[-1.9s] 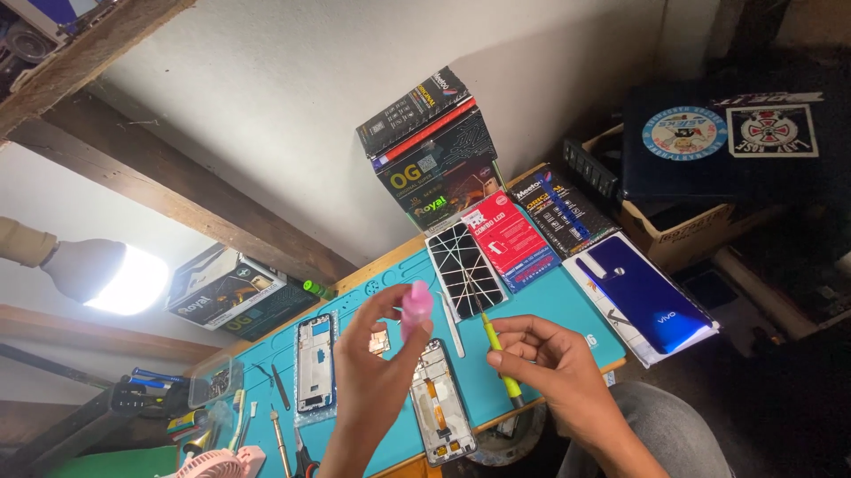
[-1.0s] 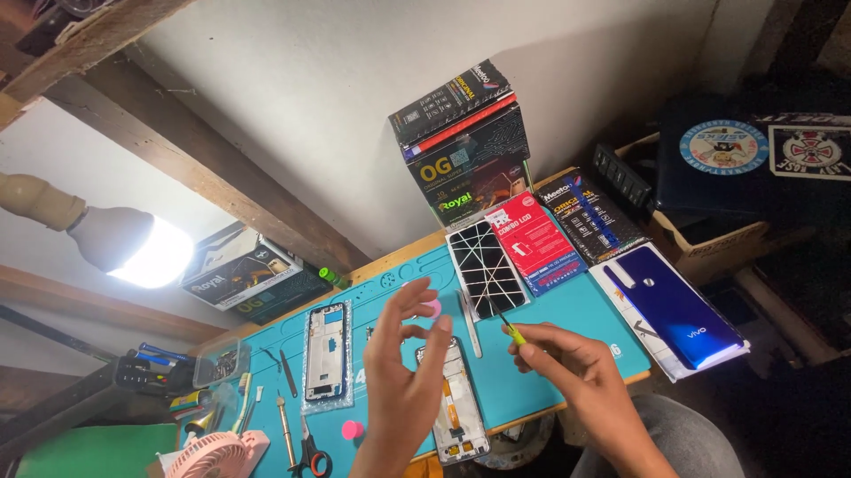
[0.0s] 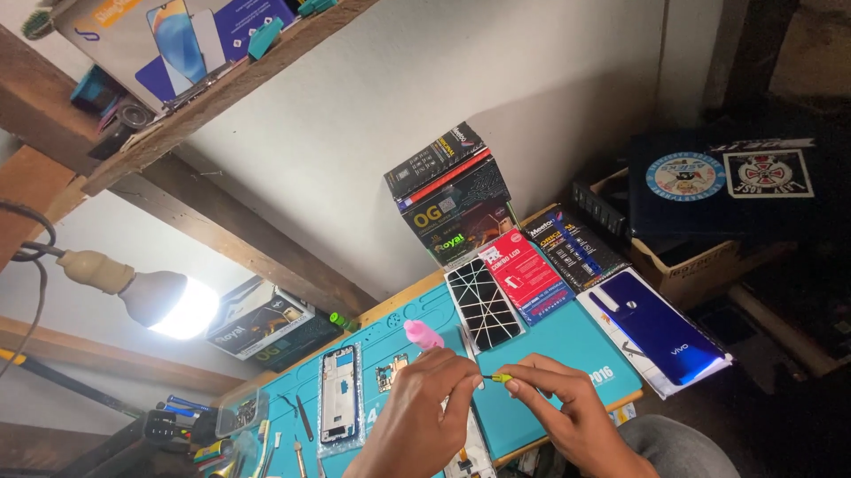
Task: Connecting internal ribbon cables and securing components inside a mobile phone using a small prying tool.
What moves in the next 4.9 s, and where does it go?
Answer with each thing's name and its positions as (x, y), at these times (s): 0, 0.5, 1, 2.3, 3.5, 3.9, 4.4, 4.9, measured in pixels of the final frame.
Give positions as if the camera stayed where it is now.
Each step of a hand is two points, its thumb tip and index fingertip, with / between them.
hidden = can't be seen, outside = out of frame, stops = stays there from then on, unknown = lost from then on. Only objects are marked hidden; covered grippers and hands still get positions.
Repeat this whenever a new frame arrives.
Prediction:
green-handled screwdriver tool: (504, 378) (555, 343) (556, 354) (539, 396) (476, 407) (462, 404) (487, 385) (501, 400)
left hand: (477, 376)/(484, 383) (512, 371)/(519, 373) (429, 445)/(434, 436) (415, 462)/(419, 463) (413, 460)/(419, 453) (400, 437)/(411, 433) (411, 426)/(419, 408) (414, 451)/(419, 454)
right hand: (510, 385)/(492, 371) (565, 332)/(561, 317) (552, 331)/(573, 366) (530, 384)/(543, 413) (523, 358)/(525, 392) (505, 349)/(510, 380) (527, 351)/(534, 381) (520, 373)/(520, 391)

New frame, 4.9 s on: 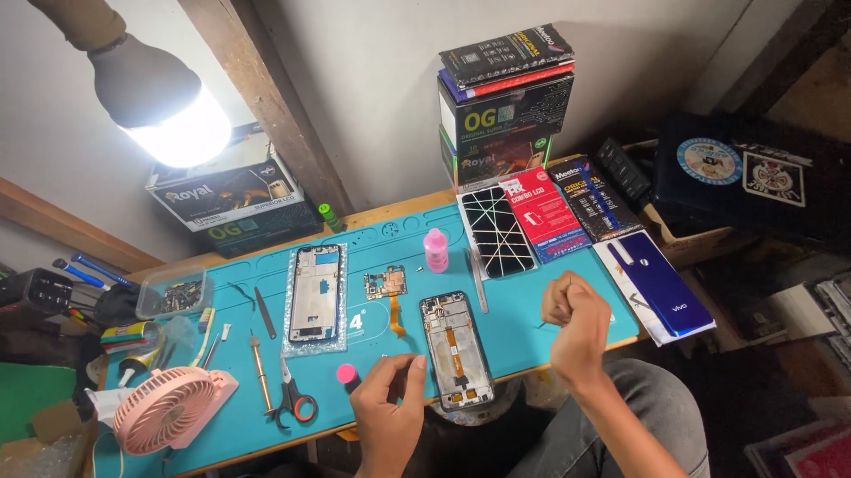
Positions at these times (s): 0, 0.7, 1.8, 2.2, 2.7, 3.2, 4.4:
green-handled screwdriver tool: (545, 323) (556, 320) (484, 342) (482, 295) (481, 297) (484, 306) (483, 328)
left hand: (423, 361)/(423, 366) (446, 357)/(451, 346) (431, 329)/(444, 319) (357, 335)/(372, 330) (368, 376)/(357, 353) (391, 352)/(388, 348) (465, 328)/(460, 333)
right hand: (570, 300)/(575, 316) (651, 281)/(646, 314) (488, 352)/(472, 341) (491, 311)/(475, 300) (491, 303)/(476, 302) (492, 312)/(475, 307) (489, 337)/(471, 322)

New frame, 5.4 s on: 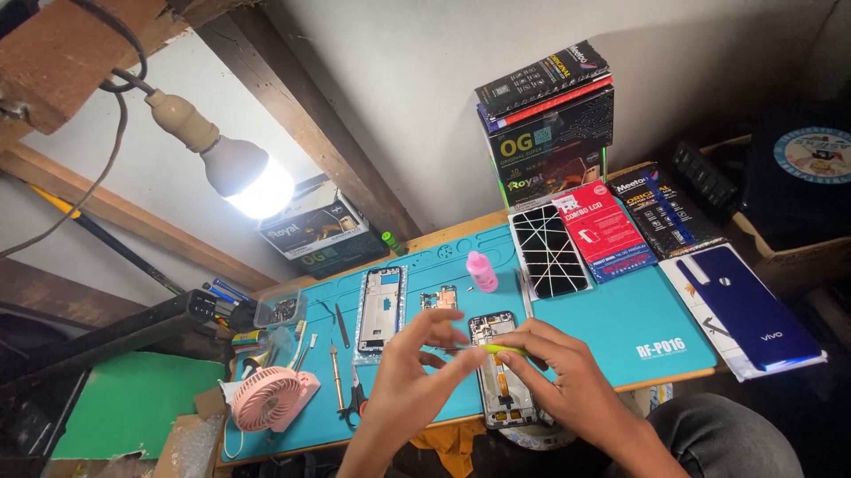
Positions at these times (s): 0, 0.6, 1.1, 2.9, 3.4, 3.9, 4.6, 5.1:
green-handled screwdriver tool: (499, 349) (507, 380) (458, 375) hidden hidden (416, 366) (391, 309) (453, 300)
opened phone with orange ribbon cable: (503, 373) (503, 373) (503, 373) (503, 373) (517, 337) (520, 313) (489, 332) (566, 293)
left hand: (482, 351)/(471, 327) (497, 375)/(491, 389) (424, 347)/(451, 351) unknown
right hand: (502, 356)/(486, 346) (508, 369)/(518, 404) (498, 348)/(469, 355) (552, 375)/(559, 367) (514, 337)/(516, 322) (537, 259)/(476, 287) (566, 277)/(483, 292) (579, 274)/(508, 280)

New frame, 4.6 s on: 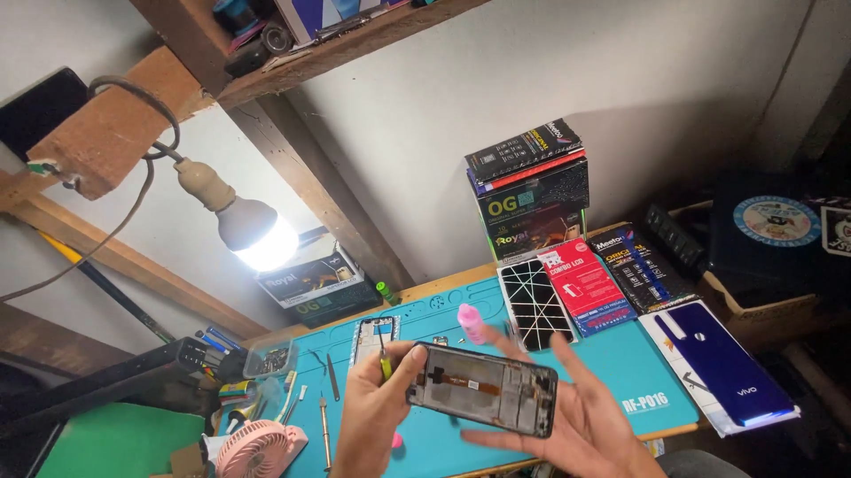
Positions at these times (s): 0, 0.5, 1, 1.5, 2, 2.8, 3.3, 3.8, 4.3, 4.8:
green-handled screwdriver tool: (387, 365) (447, 357) (558, 439) (563, 439) (557, 442) (557, 443) (603, 432) (601, 434) (586, 441) (571, 449)
opened phone with orange ribbon cable: (481, 389) (554, 351) (597, 329) (589, 332) (585, 335) (581, 341) (582, 351) (584, 350) (582, 353) (592, 345)
left hand: (423, 353)/(430, 356) (459, 365)/(459, 328) (571, 432)/(576, 427) (576, 428)/(582, 427) (573, 430)/(579, 430) (573, 433)/(578, 432) (587, 452)/(584, 447) (604, 457)/(584, 443) (597, 441)/(591, 442) (605, 432)/(605, 447)
right hand: (552, 336)/(475, 350) (565, 333)/(499, 338) (612, 318)/(547, 309) (604, 319)/(541, 313) (600, 321)/(538, 316) (588, 323)/(542, 329) (587, 329)/(551, 344) (589, 327)/(554, 342) (589, 332)/(552, 345) (593, 320)/(563, 334)

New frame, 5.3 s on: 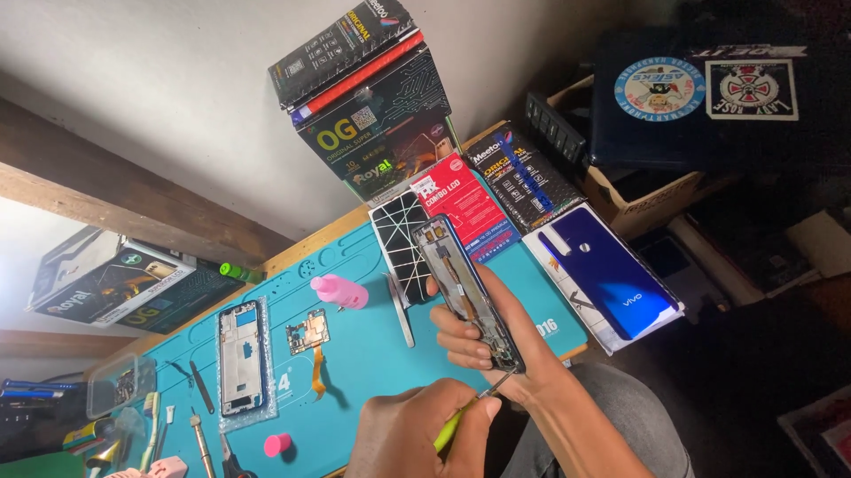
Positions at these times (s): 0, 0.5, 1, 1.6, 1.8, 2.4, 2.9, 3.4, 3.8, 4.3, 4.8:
green-handled screwdriver tool: (459, 420) (466, 415) (463, 413) (464, 415) (463, 414) (454, 418) (457, 415) (456, 404) (436, 412) (438, 408) (430, 413)
left hand: (496, 401)/(479, 420) (498, 410)/(476, 402) (497, 404)/(469, 414) (502, 402)/(471, 416) (496, 405)/(473, 402) (502, 395)/(472, 408) (497, 398)/(466, 416) (490, 395)/(472, 394) (478, 390)/(464, 404) (475, 390)/(467, 389) (467, 393)/(455, 404)

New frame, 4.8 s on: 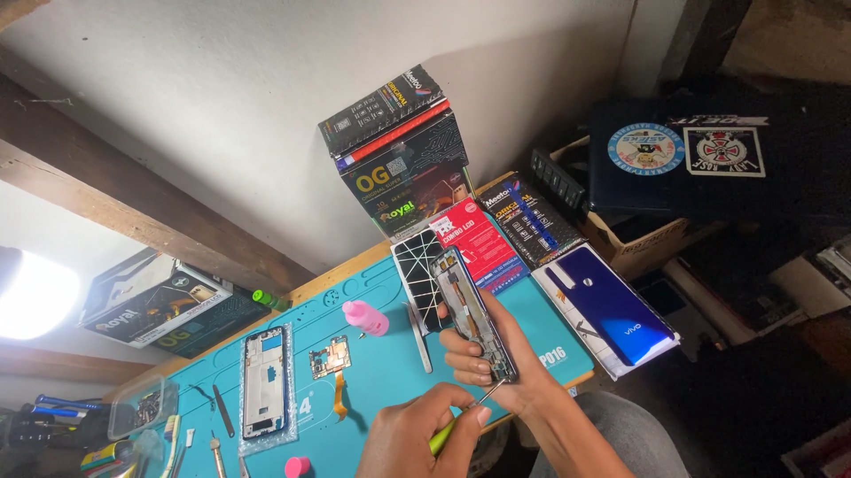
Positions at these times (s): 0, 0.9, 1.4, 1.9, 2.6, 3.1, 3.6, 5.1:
green-handled screwdriver tool: (451, 428) (476, 392) (483, 397) (478, 395) (282, 437) (299, 403) (302, 402) (451, 433)
left hand: (485, 408)/(474, 421) (500, 392)/(496, 388) (497, 394)/(494, 382) (492, 390)/(489, 383) (309, 414)/(317, 424) (305, 406)/(306, 404) (309, 405)/(309, 406) (468, 416)/(475, 405)

